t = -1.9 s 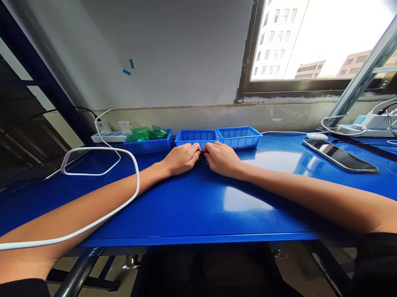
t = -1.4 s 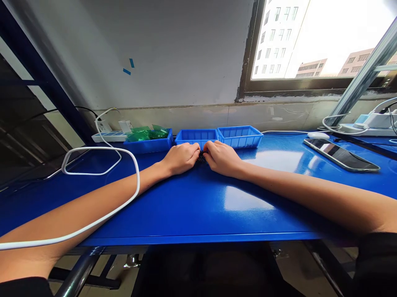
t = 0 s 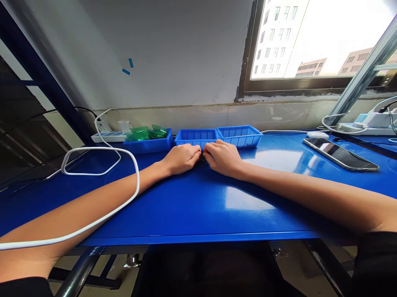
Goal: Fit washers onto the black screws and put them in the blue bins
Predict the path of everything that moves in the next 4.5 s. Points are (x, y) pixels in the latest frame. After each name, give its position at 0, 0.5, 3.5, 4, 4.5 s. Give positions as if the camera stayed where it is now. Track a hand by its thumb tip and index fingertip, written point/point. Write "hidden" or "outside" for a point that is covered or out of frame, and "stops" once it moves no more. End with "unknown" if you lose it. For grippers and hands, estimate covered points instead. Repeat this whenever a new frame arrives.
black screw: (202, 152) (202, 152) (207, 142) hidden hidden
right hand: (204, 154)/(206, 155) (204, 155)/(205, 154) (204, 141)/(205, 142) (202, 148)/(204, 153) (201, 151)/(204, 155)

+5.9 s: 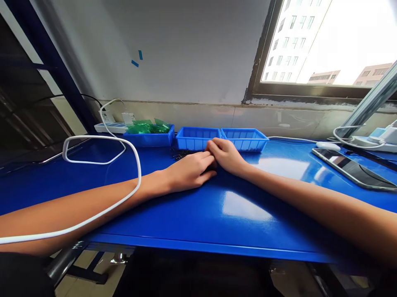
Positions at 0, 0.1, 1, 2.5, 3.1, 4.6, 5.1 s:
left hand: (213, 173)/(212, 171) (204, 172)/(204, 173) (197, 166)/(199, 161) (197, 165)/(195, 168) (197, 166)/(195, 169) (195, 161)/(191, 166) (197, 165)/(191, 169)
right hand: (206, 142)/(210, 154) (205, 155)/(205, 162) (202, 164)/(202, 168) (202, 165)/(201, 166) (201, 165)/(201, 168) (202, 163)/(203, 165) (202, 161)/(203, 167)

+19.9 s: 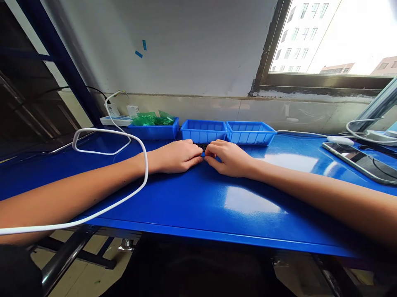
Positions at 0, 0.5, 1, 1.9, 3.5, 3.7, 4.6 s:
left hand: (201, 160)/(192, 164) (202, 159)/(194, 162) (194, 143)/(189, 148) (184, 130)/(177, 139) (190, 137)/(188, 129) (189, 137)/(188, 129) (191, 152)/(195, 146)

